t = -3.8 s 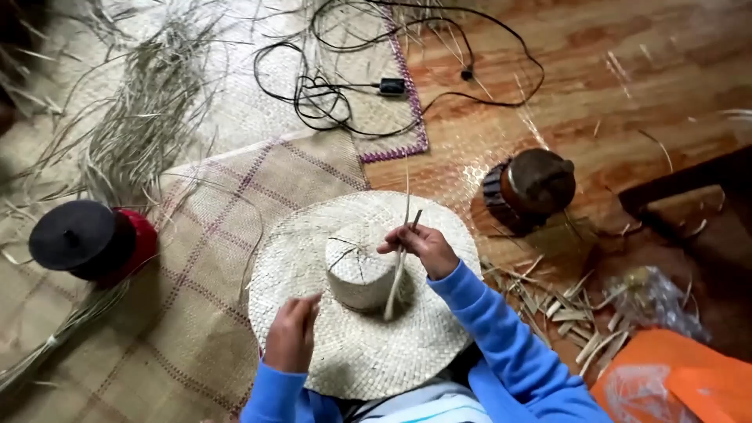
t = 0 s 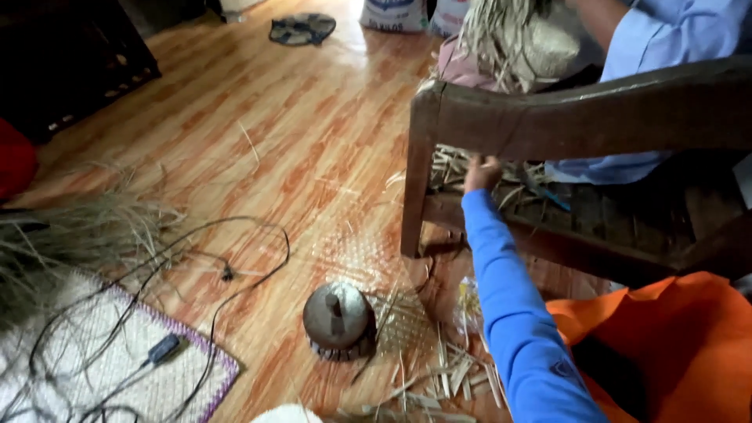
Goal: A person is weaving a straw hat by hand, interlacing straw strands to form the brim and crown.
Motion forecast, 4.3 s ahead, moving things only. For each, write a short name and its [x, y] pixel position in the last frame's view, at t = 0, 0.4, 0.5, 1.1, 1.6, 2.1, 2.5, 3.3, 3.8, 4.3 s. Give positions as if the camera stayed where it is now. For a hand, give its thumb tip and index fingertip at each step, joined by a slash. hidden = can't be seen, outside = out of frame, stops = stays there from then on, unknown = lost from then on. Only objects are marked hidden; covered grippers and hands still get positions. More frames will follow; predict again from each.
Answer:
wide flat straw strips: [476, 159] [455, 214] [422, 281] [404, 403] [400, 365] [383, 411] stops
right hand: [478, 151]/[480, 155] [460, 253]/[458, 254] [436, 328]/[436, 333] [409, 419]/[412, 413] [434, 404]/[436, 404] outside/[411, 419] [416, 422]/[418, 419] [441, 402]/[442, 400] [453, 388]/[444, 377] outside

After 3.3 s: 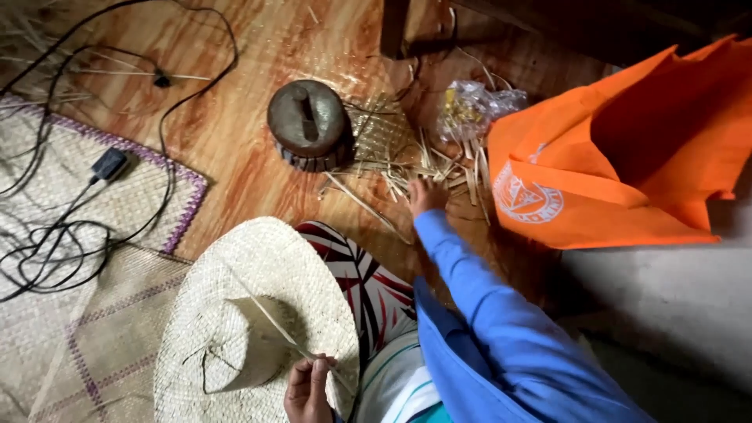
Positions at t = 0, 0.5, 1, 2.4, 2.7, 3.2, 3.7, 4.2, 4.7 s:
bunch of thin straw strips: [288, 335] [255, 358] [292, 328] [224, 336] [213, 347] [268, 322] [275, 320] [284, 306] [283, 319]
short pale straw strip: hidden hidden hidden hidden hidden hidden hidden [439, 158] [404, 137]
left hand: [319, 366]/[321, 362] [306, 379]/[298, 374] [319, 346]/[316, 342] [225, 344]/[227, 334] [208, 351]/[214, 339] [275, 339]/[281, 327] [281, 337]/[288, 327] [292, 327]/[295, 310] [292, 332]/[296, 319]
right hand: [408, 189]/[409, 187] [419, 176]/[411, 167] [364, 286]/[349, 284] [337, 333]/[342, 340] [330, 323]/[340, 329] [376, 182]/[378, 184] [386, 164]/[390, 164] [436, 174]/[443, 175] [450, 159]/[448, 149]

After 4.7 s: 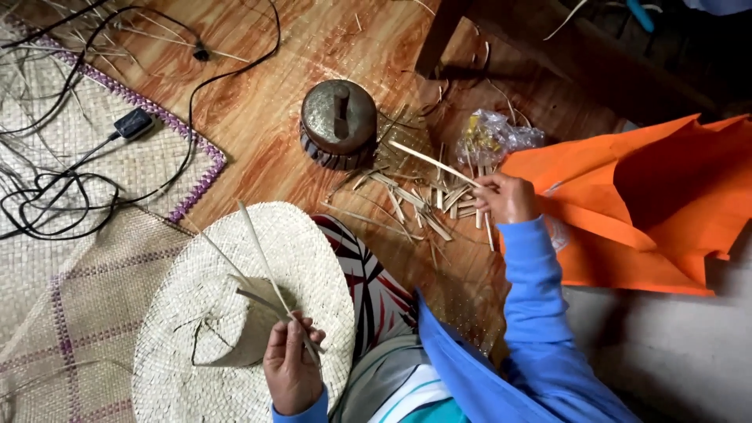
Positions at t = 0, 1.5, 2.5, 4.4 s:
bunch of thin straw strips: [286, 313] [212, 343] [261, 314] hidden
short pale straw strip: [435, 163] [254, 347] hidden hidden
left hand: [292, 327]/[298, 315] [207, 342]/[216, 339] [275, 356]/[286, 355] unknown
right hand: [475, 193]/[475, 184] [298, 337]/[313, 340] [248, 340]/[243, 359] unknown

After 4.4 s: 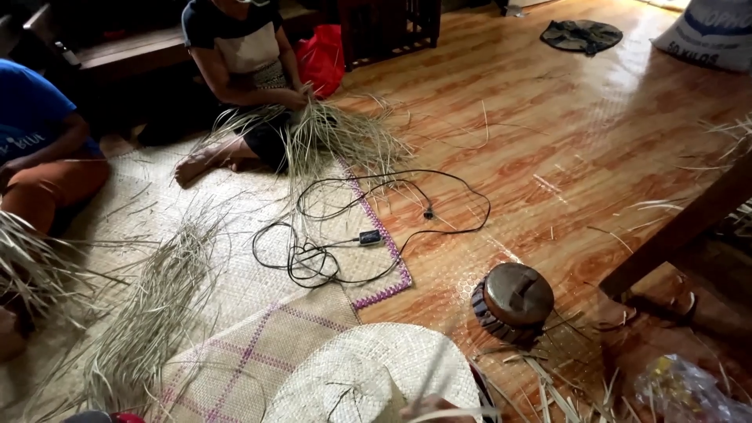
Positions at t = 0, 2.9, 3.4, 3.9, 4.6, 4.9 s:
bunch of thin straw strips: hidden [386, 386] [420, 388] [390, 392] [398, 395] outside

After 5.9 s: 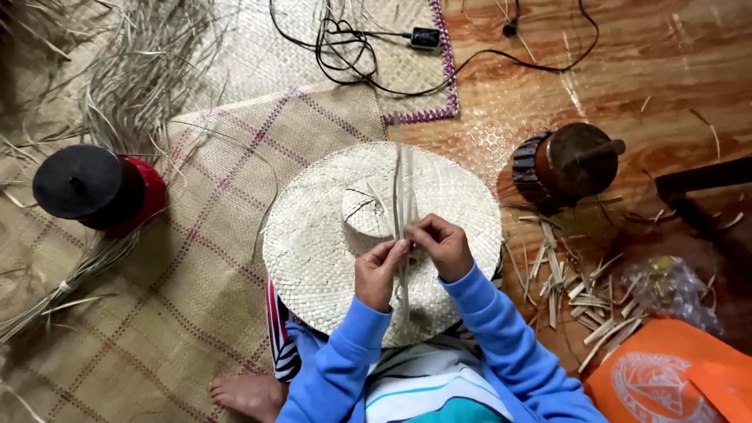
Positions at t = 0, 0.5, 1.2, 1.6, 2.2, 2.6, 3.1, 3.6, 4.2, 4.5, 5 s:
bunch of thin straw strips: [401, 235] [411, 237] [421, 239] [419, 250] [410, 253] [408, 246] [415, 244] [335, 218] [418, 227] [425, 235] [424, 234]
left hand: [407, 244]/[410, 241] [410, 246]/[407, 244] [419, 254]/[416, 251] [423, 259]/[420, 256] [415, 257]/[413, 254] [410, 248]/[408, 244] [412, 248]/[411, 245] [337, 221]/[342, 219] [411, 249]/[411, 247] [420, 254]/[419, 251] [416, 249]/[416, 245]
right hand: [410, 230]/[412, 236] [425, 227]/[425, 230] [423, 228]/[422, 228] [436, 214]/[427, 234] [559, 175]/[542, 185] [434, 255]/[436, 259] [419, 256]/[420, 257] [448, 250]/[450, 253] [423, 228]/[427, 218] [442, 219]/[447, 225] [424, 237]/[426, 237]

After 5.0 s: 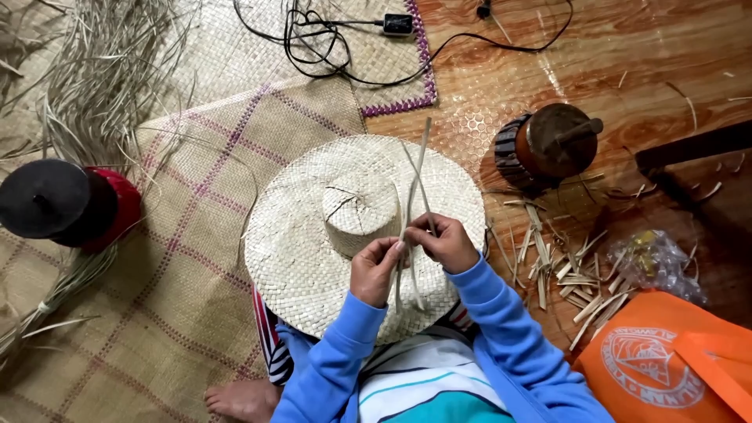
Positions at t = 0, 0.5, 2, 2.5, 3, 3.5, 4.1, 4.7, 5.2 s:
bunch of thin straw strips: [409, 229] [406, 228] [401, 227] [418, 225] [422, 220] [426, 227] [423, 231] [424, 225] [413, 229]
left hand: [402, 244]/[402, 241] [400, 240]/[400, 236] [400, 242]/[400, 240] [410, 249]/[406, 244] [412, 250]/[409, 246] [416, 252]/[409, 246] [419, 254]/[414, 247] [412, 250]/[410, 244] [406, 247]/[408, 241]
right hand: [409, 232]/[411, 232] [409, 230]/[410, 232] [406, 234]/[409, 229] [430, 223]/[428, 227] [425, 229]/[429, 226] [434, 232]/[431, 232] [430, 227]/[430, 223] [412, 243]/[417, 237] [409, 249]/[407, 248]

